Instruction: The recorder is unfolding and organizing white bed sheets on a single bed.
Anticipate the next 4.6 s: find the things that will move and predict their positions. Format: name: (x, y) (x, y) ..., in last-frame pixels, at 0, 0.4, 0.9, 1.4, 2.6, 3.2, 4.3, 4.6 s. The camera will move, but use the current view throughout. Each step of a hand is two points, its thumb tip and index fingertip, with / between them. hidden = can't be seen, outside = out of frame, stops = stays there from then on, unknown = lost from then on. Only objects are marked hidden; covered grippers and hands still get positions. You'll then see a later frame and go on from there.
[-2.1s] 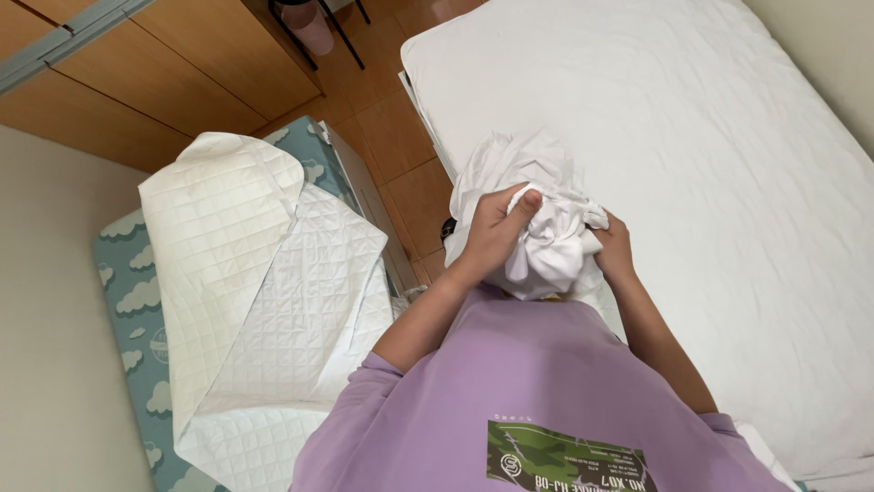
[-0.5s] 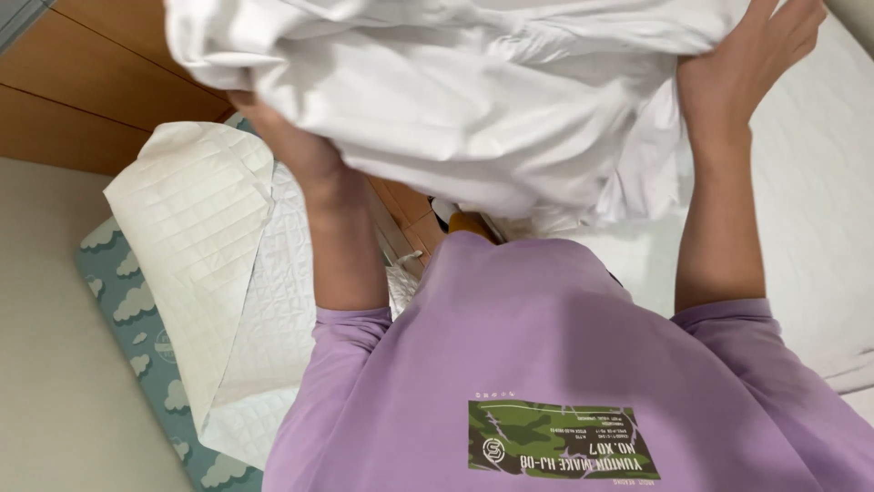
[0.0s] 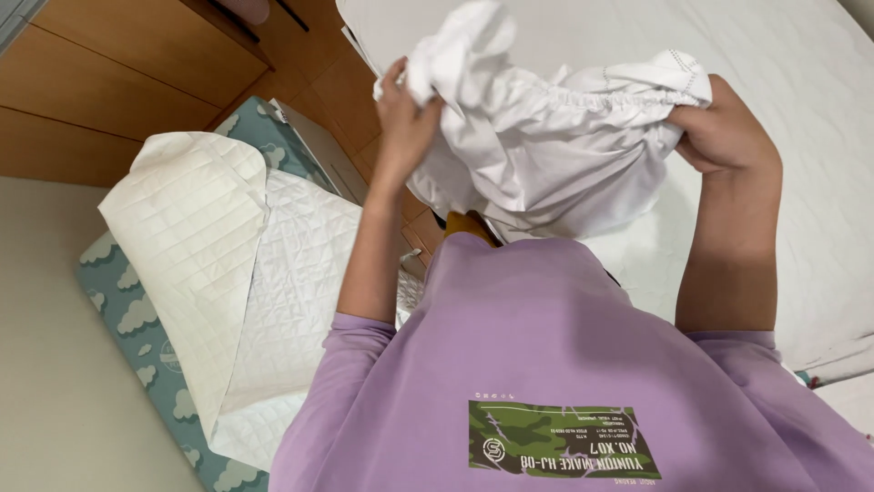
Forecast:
white fitted sheet: (553, 137) (546, 195) (533, 205) (542, 217) (505, 208) (588, 185) (562, 168) (536, 174)
left hand: (445, 103)/(417, 66) (537, 214)/(545, 177) (491, 169)/(483, 175) (511, 207)/(501, 202) (543, 205)/(548, 198) (490, 185)/(491, 188) (471, 150)/(474, 128) (552, 179)/(558, 148)
right hand: (651, 105)/(641, 96) (580, 206)/(558, 191) (604, 179)/(590, 178) (608, 177)/(599, 179) (541, 204)/(538, 158) (723, 116)/(715, 82) (653, 106)/(654, 82) (544, 169)/(538, 142)

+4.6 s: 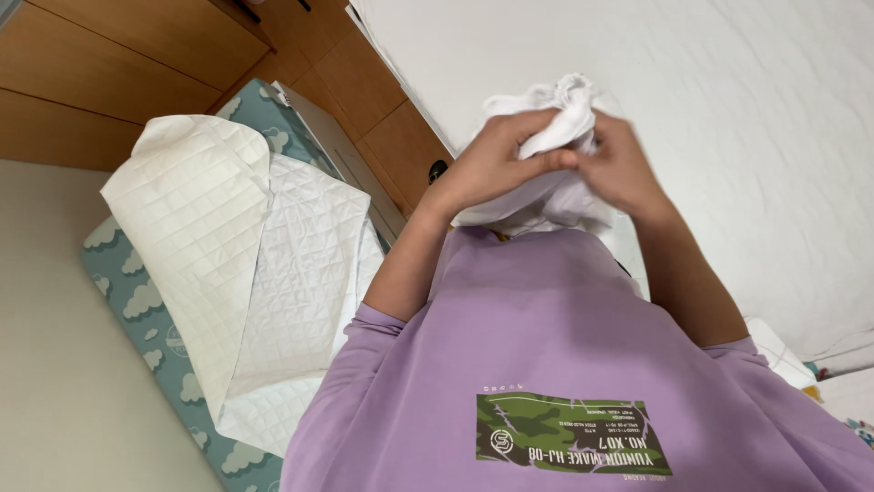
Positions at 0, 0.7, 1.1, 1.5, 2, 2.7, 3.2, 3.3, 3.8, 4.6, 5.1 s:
white fitted sheet: (553, 150) (568, 143) (614, 127) (595, 125) (522, 115) (576, 132) (553, 127) (578, 123) (603, 136) (602, 90) (605, 87)
left hand: (570, 157)/(578, 123) (564, 129)/(562, 120) (528, 136)/(527, 77) (603, 163)/(571, 68) (485, 27)/(485, 6) (556, 145)/(555, 130) (498, 74)/(493, 64) (494, 87)/(484, 68) (563, 151)/(558, 119) (567, 200)/(507, 84) (579, 206)/(550, 118)
right hand: (562, 146)/(557, 116) (552, 162)/(568, 86) (721, 57)/(714, 31) (631, 91)/(613, 60) (536, 165)/(545, 120) (612, 114)/(603, 81) (621, 136)/(618, 115) (682, 103)/(685, 74) (662, 60)/(679, 48) (650, 72)/(635, 62) (678, 39)/(611, 25)

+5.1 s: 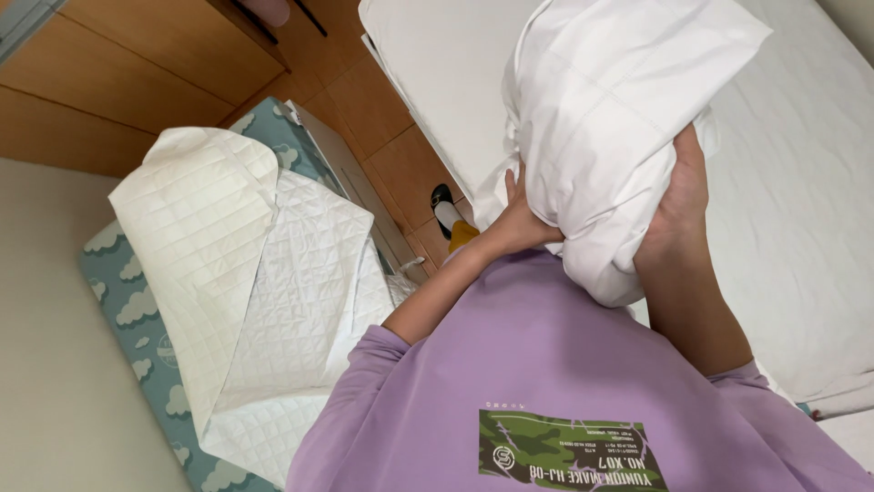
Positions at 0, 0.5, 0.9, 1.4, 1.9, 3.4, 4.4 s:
white fitted sheet: (608, 130) (591, 116) (595, 114) (536, 131) (544, 144) (590, 184) (545, 133)
left hand: (576, 238)/(552, 153) (581, 199)/(557, 143) (536, 153)/(527, 133) (464, 134)/(484, 119) (551, 213)/(547, 165) (573, 270)/(550, 156) (561, 200)/(544, 158)
right hand: (679, 95)/(618, 76) (655, 108)/(587, 88) (659, 125)/(593, 101) (628, 177)/(620, 163) (541, 239)/(598, 123) (581, 190)/(610, 129) (550, 223)/(569, 167)

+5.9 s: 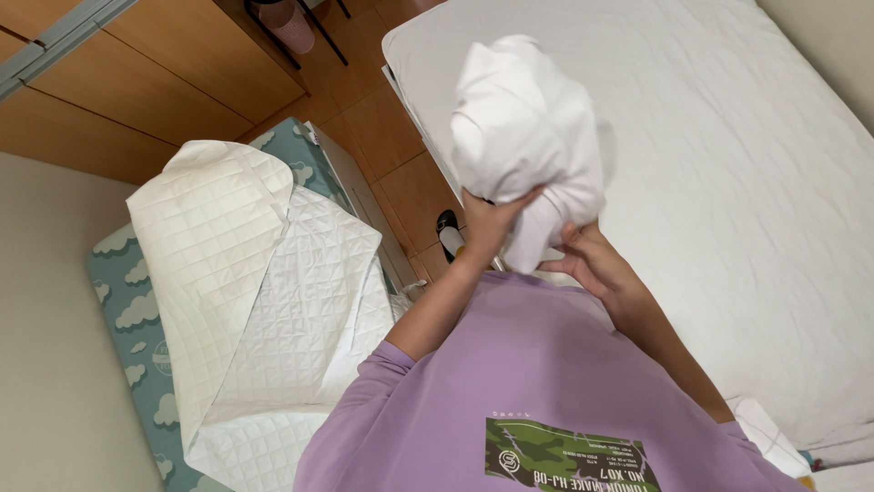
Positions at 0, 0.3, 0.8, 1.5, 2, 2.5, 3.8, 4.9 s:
white fitted sheet: (530, 144) (568, 162) (560, 172) (526, 162) (583, 206) (581, 174) (646, 263) (670, 265)
left hand: (539, 192)/(509, 155) (550, 204)/(546, 179) (505, 154)/(533, 158) (514, 175)/(505, 149) (557, 232)/(534, 165) (564, 235)/(531, 161) (630, 244)/(626, 227) (662, 274)/(656, 223)
right hand: (568, 219)/(566, 195) (602, 235)/(596, 172) (578, 231)/(595, 178) (586, 217)/(636, 158) (596, 211)/(604, 176) (607, 197)/(609, 171) (661, 277)/(641, 277) (683, 278)/(659, 284)

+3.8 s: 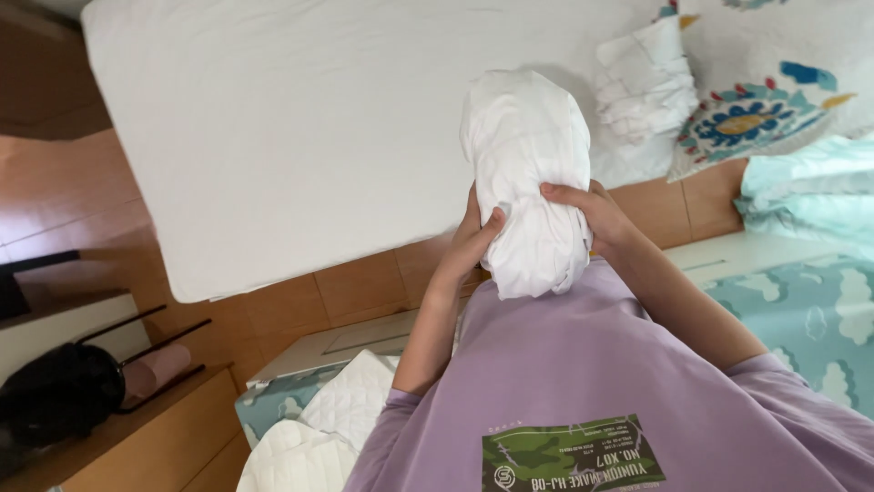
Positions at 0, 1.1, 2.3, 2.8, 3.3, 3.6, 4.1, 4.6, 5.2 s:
white fitted sheet: (529, 180) (530, 142) (510, 146) (516, 155) (513, 114) (510, 110) (499, 166) (530, 173) (504, 281)
white grid-patterned sheet: (642, 85) (642, 85) (642, 85) (642, 85) (642, 85) (642, 85) (533, 53) (521, 55) (449, 316)
left hand: (506, 204)/(484, 171) (542, 153)/(489, 126) (515, 146)/(470, 148) (517, 165)/(473, 170) (526, 154)/(470, 156) (512, 155)/(462, 148) (497, 172)/(461, 178) (523, 177)/(491, 180) (512, 297)/(489, 316)
right hand: (548, 185)/(539, 181) (553, 129)/(549, 137) (568, 64)/(575, 57) (588, 61)/(590, 44) (506, 123)/(502, 127) (514, 111)/(513, 102) (570, 87)/(566, 59) (536, 61)/(544, 60) (456, 196)/(459, 194)

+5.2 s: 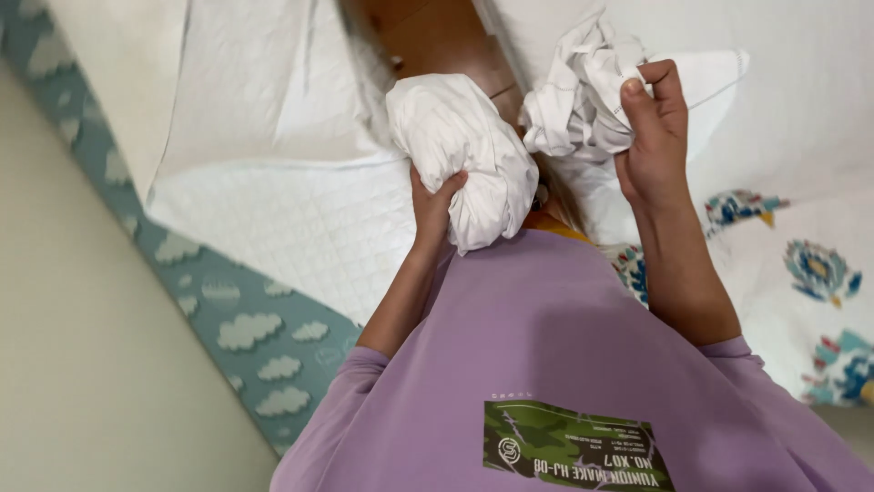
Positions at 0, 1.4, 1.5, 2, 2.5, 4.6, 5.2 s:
white fitted sheet: (462, 157) (321, 225) (321, 225) (321, 225) (321, 225) hidden hidden
white grid-patterned sheet: (601, 102) (528, 96) (544, 78) (635, 107) (676, 153) outside (865, 83)
left hand: (463, 173)/(426, 147) (451, 33)/outside (508, 31)/outside (608, 68)/(652, 20) (606, 143)/(633, 62) unknown
right hand: (632, 81)/(635, 84) (613, 111)/(613, 101) (661, 84)/(658, 71) (639, 106)/(673, 60) (748, 93)/(750, 84) outside (806, 226)/(812, 218)

